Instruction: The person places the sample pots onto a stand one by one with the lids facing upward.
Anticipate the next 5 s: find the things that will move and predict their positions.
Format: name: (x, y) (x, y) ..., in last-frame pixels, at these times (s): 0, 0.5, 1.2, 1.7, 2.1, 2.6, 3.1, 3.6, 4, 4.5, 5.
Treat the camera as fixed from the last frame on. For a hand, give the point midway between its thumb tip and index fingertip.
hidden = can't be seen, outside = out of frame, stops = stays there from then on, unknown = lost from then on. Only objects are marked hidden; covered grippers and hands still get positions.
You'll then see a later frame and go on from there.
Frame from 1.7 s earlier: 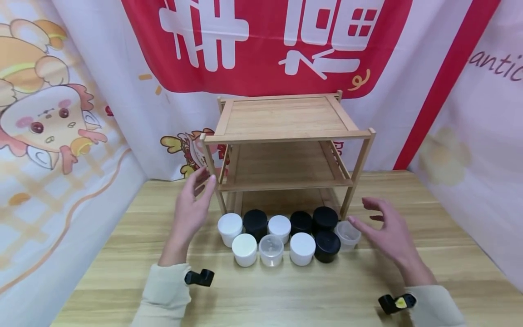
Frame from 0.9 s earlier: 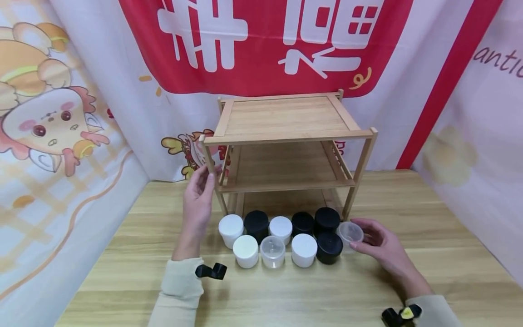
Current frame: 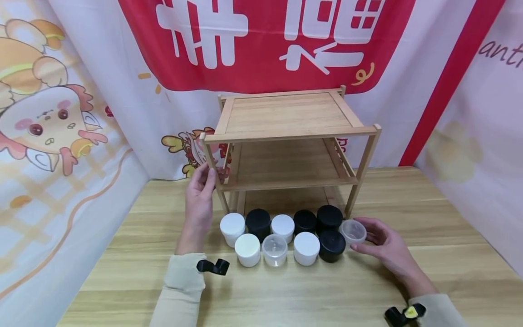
translucent plastic sample pot: (352, 234) (353, 234) (354, 234) (360, 225) (353, 191) (327, 146) (309, 119) (285, 111) (271, 110) (258, 103) (255, 101)
right hand: (349, 229) (350, 229) (351, 229) (357, 221) (350, 185) (324, 137) (305, 107) (282, 99) (269, 100) (255, 93) (252, 92)

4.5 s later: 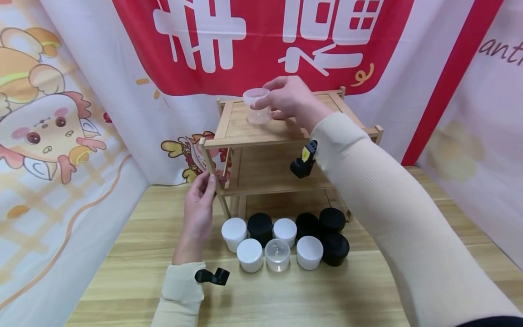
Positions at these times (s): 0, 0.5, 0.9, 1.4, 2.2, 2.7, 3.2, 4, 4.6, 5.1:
translucent plastic sample pot: (257, 106) (254, 104) (252, 103) (249, 101) (246, 99) (242, 99) stops
right hand: (255, 96) (251, 96) (251, 94) (250, 95) (248, 98) (244, 99) (242, 98) (248, 92) (278, 99) (308, 109)

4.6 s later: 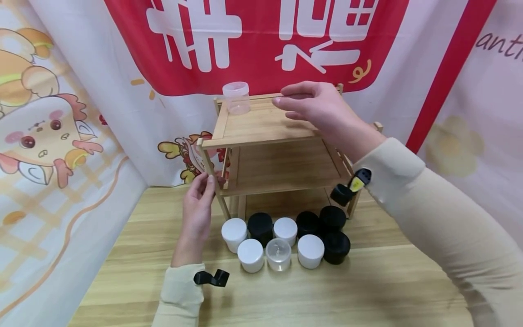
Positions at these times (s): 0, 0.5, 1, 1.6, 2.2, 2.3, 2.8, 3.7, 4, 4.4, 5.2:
right hand: (274, 97) (305, 108) (340, 146) (336, 191) (336, 203) (336, 206) (331, 218) stops

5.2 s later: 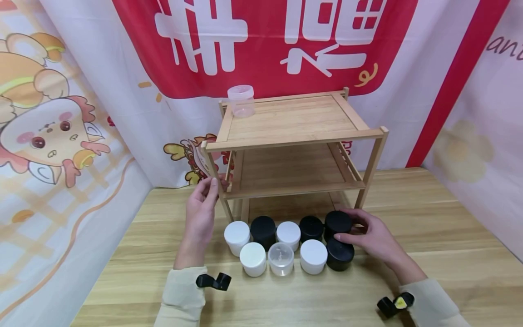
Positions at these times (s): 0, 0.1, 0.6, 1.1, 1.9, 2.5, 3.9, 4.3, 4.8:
black sample pot: (337, 224) (338, 224) (343, 221) (345, 218) (349, 212) (352, 209) (353, 212) (349, 209) (343, 195)
right hand: (333, 221) (333, 220) (340, 214) (344, 209) (347, 204) (351, 201) (351, 201) (348, 198) (343, 183)

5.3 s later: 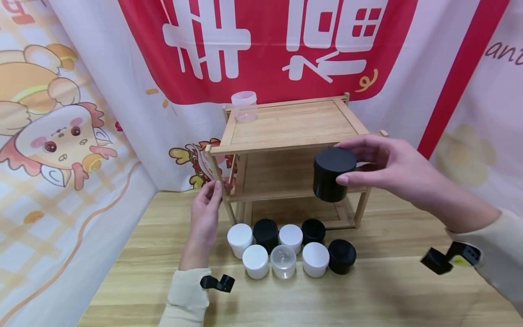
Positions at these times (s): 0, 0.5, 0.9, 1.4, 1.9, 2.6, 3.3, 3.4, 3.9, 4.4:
black sample pot: (333, 174) (319, 152) (297, 138) (282, 124) (281, 122) (265, 120) (257, 118) (256, 118) (249, 118) (243, 118)
right hand: (334, 161) (319, 138) (297, 123) (279, 109) (280, 109) (263, 111) (257, 112) (255, 111) (249, 111) (242, 112)

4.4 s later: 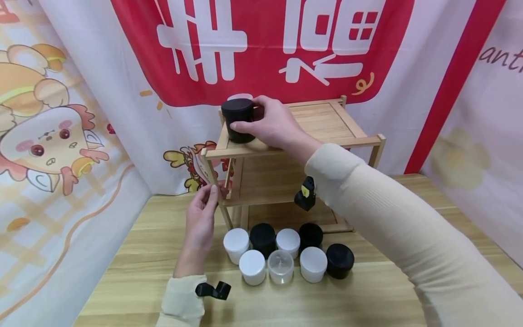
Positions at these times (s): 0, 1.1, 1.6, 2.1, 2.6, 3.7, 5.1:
right hand: (239, 114) (239, 110) (239, 109) (241, 109) (259, 100) (347, 184) (330, 233)

